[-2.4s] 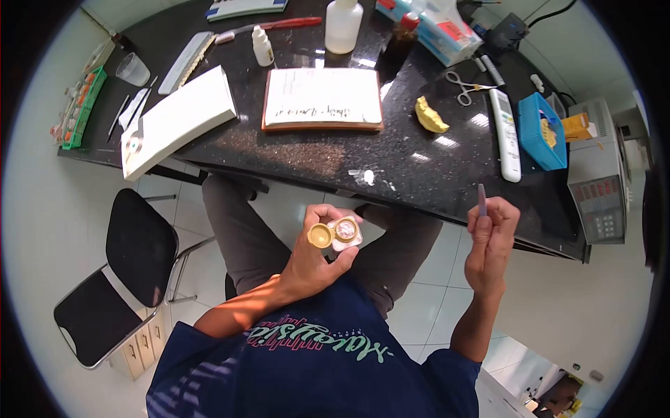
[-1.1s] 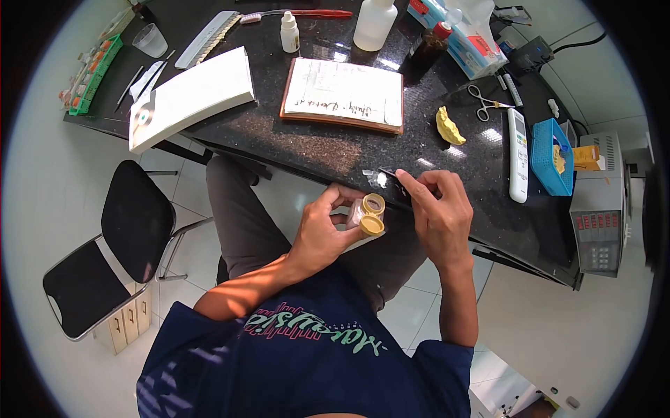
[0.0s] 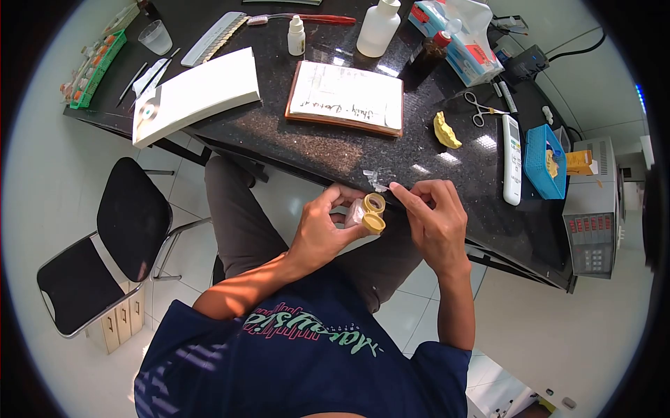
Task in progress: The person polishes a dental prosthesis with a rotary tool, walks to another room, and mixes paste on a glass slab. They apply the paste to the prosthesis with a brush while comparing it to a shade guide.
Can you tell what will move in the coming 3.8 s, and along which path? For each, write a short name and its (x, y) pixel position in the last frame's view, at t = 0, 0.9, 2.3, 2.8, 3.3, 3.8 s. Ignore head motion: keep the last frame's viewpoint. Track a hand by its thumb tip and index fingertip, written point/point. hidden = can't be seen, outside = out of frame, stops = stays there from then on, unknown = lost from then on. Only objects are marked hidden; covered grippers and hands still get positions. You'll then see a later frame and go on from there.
small powder jar with gold flip cap: (364, 209) (360, 209) (352, 225) (360, 242) (346, 249) (349, 251)
lilac plastic spatula: (387, 187) (386, 196) (429, 199) stops
left hand: (375, 225)/(362, 195) (372, 227)/(359, 194) (360, 241)/(354, 201) (367, 258)/(374, 221) (354, 263)/(367, 227) (347, 272)/(353, 212)
right hand: (412, 202)/(399, 181) (408, 210)/(397, 188) (381, 245)/(383, 208) (358, 261)/(398, 213) (396, 246)/(403, 228) (331, 254)/(351, 228)

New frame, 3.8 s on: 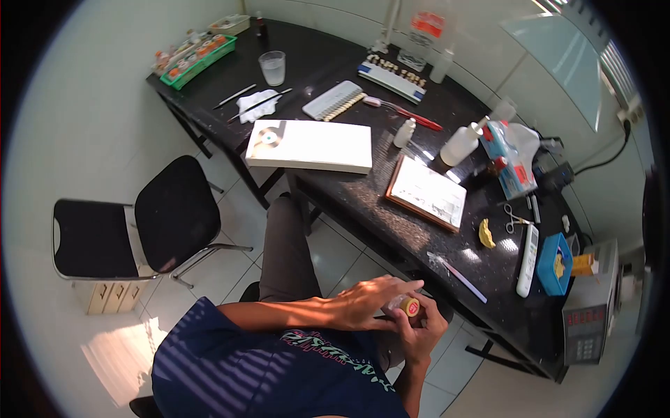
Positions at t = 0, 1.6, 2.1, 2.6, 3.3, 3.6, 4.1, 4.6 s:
small powder jar with gold flip cap: (405, 306) hidden hidden (196, 39) hidden hidden hidden hidden
slim metal craft knife: (236, 96) (236, 96) (236, 96) (236, 96) (236, 96) (239, 91) (307, 240) (364, 284)

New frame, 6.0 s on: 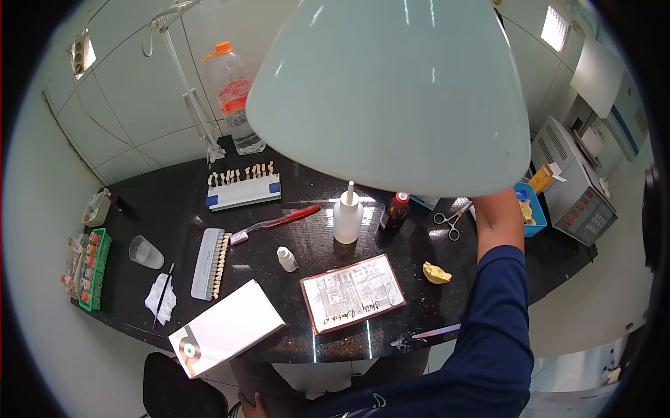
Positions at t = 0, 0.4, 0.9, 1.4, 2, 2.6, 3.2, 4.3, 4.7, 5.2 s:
single tooth shade tab: (455, 186) (455, 186) (451, 215) (439, 279) (321, 388) (345, 340) (354, 344) (360, 345) (357, 333) (369, 340)
light gray tooth shade guide: (210, 264) (210, 264) (210, 264) (210, 264) (210, 264) (210, 264) (208, 260) (154, 297) (206, 250) (210, 254)
left hand: (256, 391)/(240, 386) (258, 390)/(242, 386) (257, 393)/(241, 390) (275, 396)/(276, 384) (319, 402)/(323, 380) (190, 258)/(177, 243) (221, 263)/(192, 232) (143, 282)/(147, 269) (196, 238)/(185, 231) (223, 194)/(207, 190)
right hand: (424, 86)/(425, 87) (447, 87)/(448, 85) (448, 177)/(453, 176) (437, 304)/(436, 300) (326, 404)/(325, 394) (339, 350)/(341, 346) (346, 346)/(347, 344) (342, 344)/(344, 340) (354, 334)/(363, 322) (365, 340)/(375, 331)

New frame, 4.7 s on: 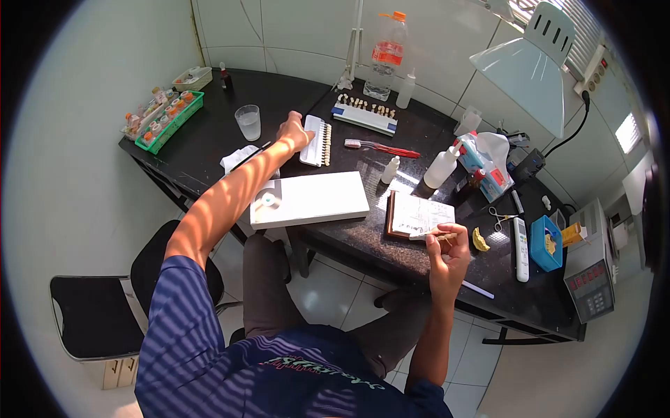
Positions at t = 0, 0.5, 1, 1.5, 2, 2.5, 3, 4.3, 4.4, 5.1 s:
single tooth shade tab: (430, 234) (438, 242) (428, 154) (385, 88) (376, 91) (378, 95) hidden hidden hidden hidden
blue and gray tooth shade guide holder: (365, 116) (365, 116) (370, 116) (372, 110) (370, 110) (371, 109) (374, 110) (362, 108) (362, 109) (359, 102)
left hand: (311, 129)/(302, 121) (347, 112)/(331, 104) (345, 112)/(339, 100) (344, 108)/(338, 101) (345, 108)/(339, 101) (346, 107)/(340, 100) (346, 106)/(341, 99) (343, 108)/(340, 94) (343, 108)/(340, 94) (341, 98)/(337, 86)
right hand: (429, 233)/(439, 226) (436, 240)/(446, 235) (423, 157)/(429, 150) (386, 87)/(387, 81) (379, 92)/(379, 86) (381, 98)/(379, 89) (408, 112)/(411, 110) (384, 126)/(393, 126) (383, 126)/(393, 126) (379, 125)/(389, 117)

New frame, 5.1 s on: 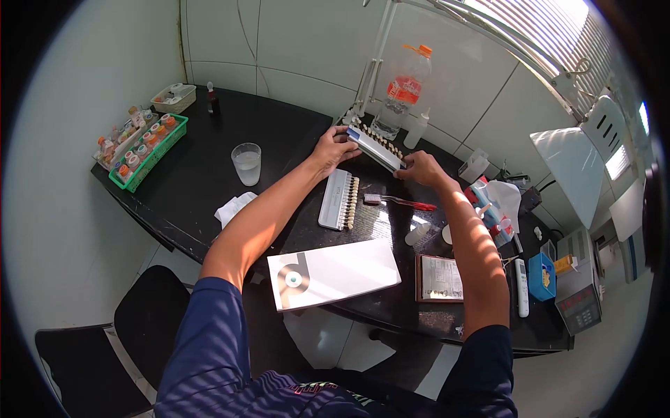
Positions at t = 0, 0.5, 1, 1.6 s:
blue and gray tooth shade guide holder: (375, 146) (386, 147) (399, 150) (399, 152)
left hand: (357, 141)/(350, 125) (375, 142)/(369, 120) (400, 157)/(399, 126) (397, 155)/(394, 137)
right hand: (395, 174)/(404, 163) (379, 167)/(394, 116) (390, 174)/(404, 124) (392, 175)/(401, 128)

